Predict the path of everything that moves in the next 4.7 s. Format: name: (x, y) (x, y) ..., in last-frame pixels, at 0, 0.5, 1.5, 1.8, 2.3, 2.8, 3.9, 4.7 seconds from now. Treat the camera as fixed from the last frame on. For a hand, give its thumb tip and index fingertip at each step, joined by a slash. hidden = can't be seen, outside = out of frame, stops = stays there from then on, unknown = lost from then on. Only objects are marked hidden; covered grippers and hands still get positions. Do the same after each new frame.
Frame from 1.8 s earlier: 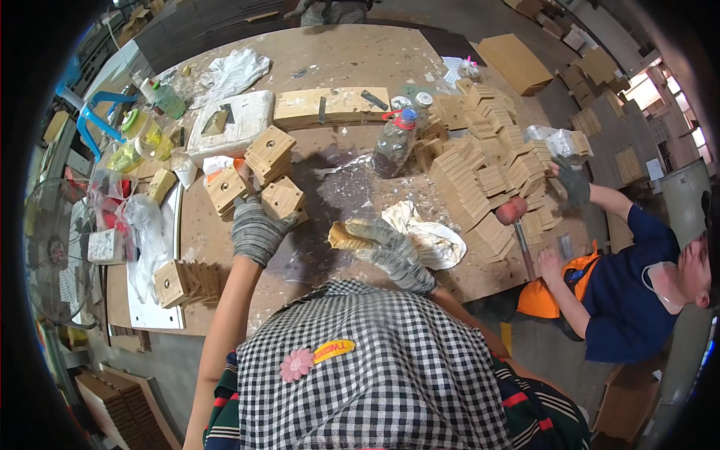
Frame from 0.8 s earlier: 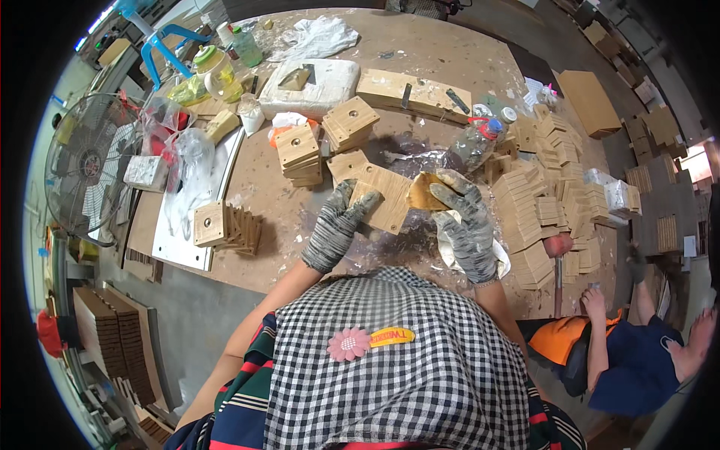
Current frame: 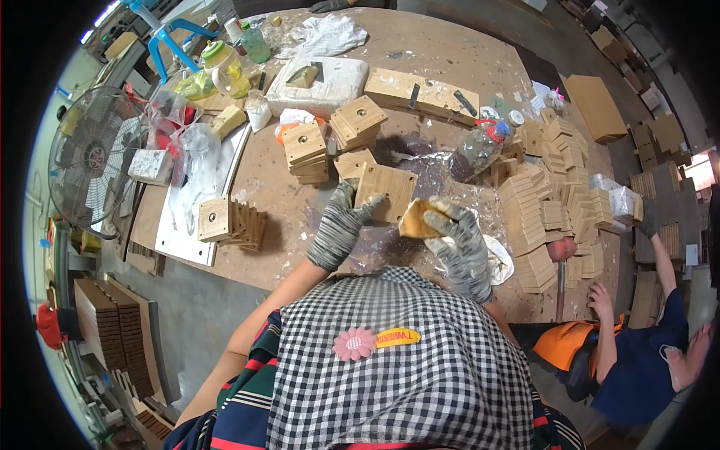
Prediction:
square wooden block with holes: (386, 192) (380, 205) (385, 207) (379, 217) (375, 190) (373, 199) (353, 196) (377, 192)
folded yellow sandpaper: (419, 219) (395, 188) (424, 194) (389, 191) (365, 224) (377, 234) (421, 230) (397, 214)
left hand: (376, 196)/(371, 184) (389, 212)/(379, 188) (364, 207)/(394, 190) (362, 189)/(393, 191) (365, 197)/(390, 192) (351, 184)/(381, 187) (326, 180)/(369, 177) (367, 199)/(379, 195)
right hand: (426, 244)/(422, 220) (410, 214)/(407, 185) (432, 217)/(435, 187) (407, 213)/(400, 187) (386, 244)/(373, 223) (389, 263)/(379, 237) (425, 247)/(425, 224) (410, 239)/(404, 213)

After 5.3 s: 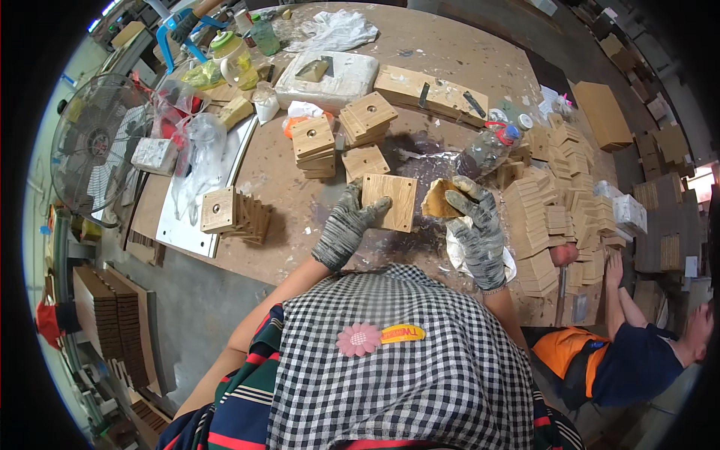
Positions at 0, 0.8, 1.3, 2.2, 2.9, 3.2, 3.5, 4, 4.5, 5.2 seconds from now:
square wooden block with holes: (388, 202) (383, 194) (382, 199) (381, 214) (380, 218) (382, 227) (382, 228) (374, 201) (372, 201) (380, 223)
folded yellow sandpaper: (439, 199) (416, 240) (395, 195) (453, 193) (393, 193) (385, 196) (386, 201) (370, 230) (365, 239) (385, 201)
left hand: (389, 203)/(381, 188) (383, 194)/(372, 181) (393, 215)/(388, 190) (365, 206)/(379, 194) (361, 182)/(393, 189) (370, 195)/(393, 195) (374, 197)/(397, 194) (357, 183)/(390, 187) (350, 179)/(386, 194) (372, 191)/(391, 196)
right hand: (449, 221)/(449, 197) (428, 256)/(419, 237) (410, 219)/(402, 196) (461, 215)/(464, 189) (412, 217)/(406, 188) (402, 217)/(399, 183) (404, 223)/(394, 200) (392, 245)/(376, 228) (383, 256)/(366, 236) (402, 222)/(390, 198)

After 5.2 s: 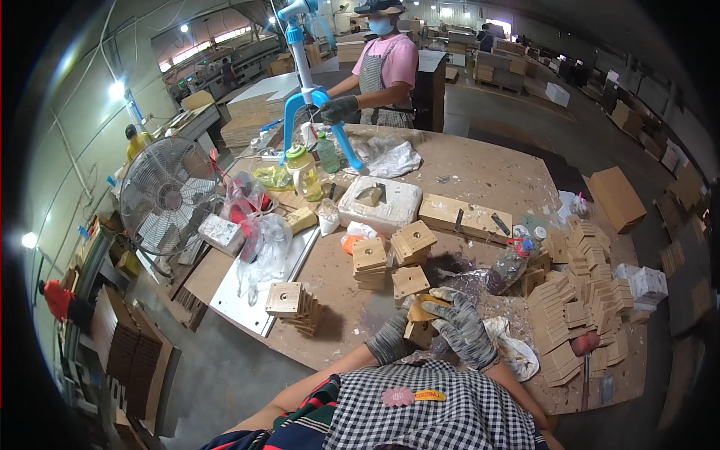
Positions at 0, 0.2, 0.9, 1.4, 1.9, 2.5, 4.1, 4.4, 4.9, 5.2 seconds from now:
square wooden block with holes: (419, 328) (418, 327) (416, 302) (419, 295) (420, 299) (416, 301) (422, 301) (436, 308) (420, 308) (407, 315)
folded yellow sandpaper: (424, 308) (426, 303) (412, 327) (425, 327) (427, 326) (461, 326) (443, 357) stops
left hand: (414, 302)/(429, 306) (413, 303)/(430, 308) (400, 283)/(426, 293) (391, 273)/(422, 272) (395, 279)/(425, 284) (394, 283)/(419, 285) (415, 310)/(418, 293) (432, 327)/(434, 300) (418, 333)/(411, 326) (407, 334)/(400, 327)
right hand: (437, 324)/(429, 306) (440, 322)/(432, 303) (428, 340)/(416, 326) (436, 342)/(428, 327) (436, 342)/(430, 323) (469, 342)/(465, 325) (429, 358)/(428, 342) (446, 366)/(445, 351) (452, 354)/(447, 347) (449, 361)/(446, 351)

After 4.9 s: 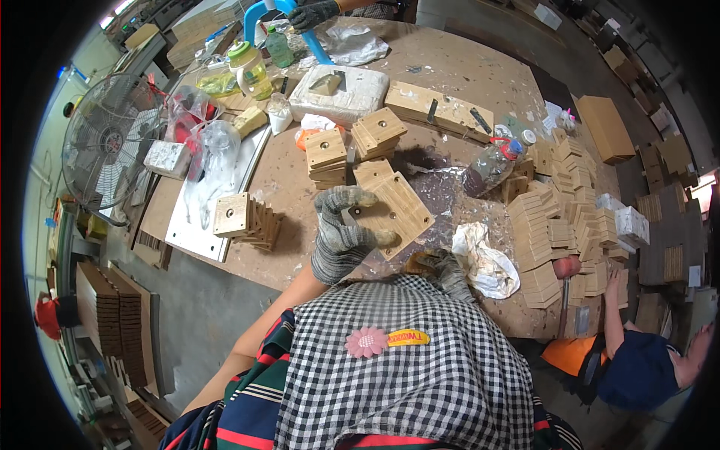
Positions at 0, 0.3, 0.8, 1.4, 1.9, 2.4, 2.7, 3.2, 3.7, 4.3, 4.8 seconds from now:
square wooden block with holes: (393, 215) (376, 223) (299, 241) stops
square wooden block with holes: (374, 173) (374, 173) (374, 173) (374, 173) (374, 173) (399, 182) (400, 182) (415, 197) (413, 206) (412, 203) (405, 200)
folded yellow sandpaper: (420, 263) (420, 263) (427, 256) (425, 256) (432, 248) (432, 245) (439, 244) (447, 229) (443, 211) (431, 230) (428, 236)
left hand: (390, 243)/(382, 235) (377, 243)/(368, 235) (296, 240)/(298, 239) (282, 234)/(281, 233) (378, 196)/(360, 161) (377, 207)/(355, 171) (366, 196)/(363, 184) (387, 202)/(383, 196) (395, 212)/(392, 205) stops
right hand: (427, 261)/(421, 252) (424, 270)/(421, 257) (417, 271)/(414, 253) (423, 263)/(422, 245) (434, 262)/(435, 245) (441, 257)/(435, 234) (446, 256)/(440, 230) (449, 246)/(449, 215) (448, 230)/(451, 197) (442, 247)/(437, 218) (441, 249)/(433, 219)

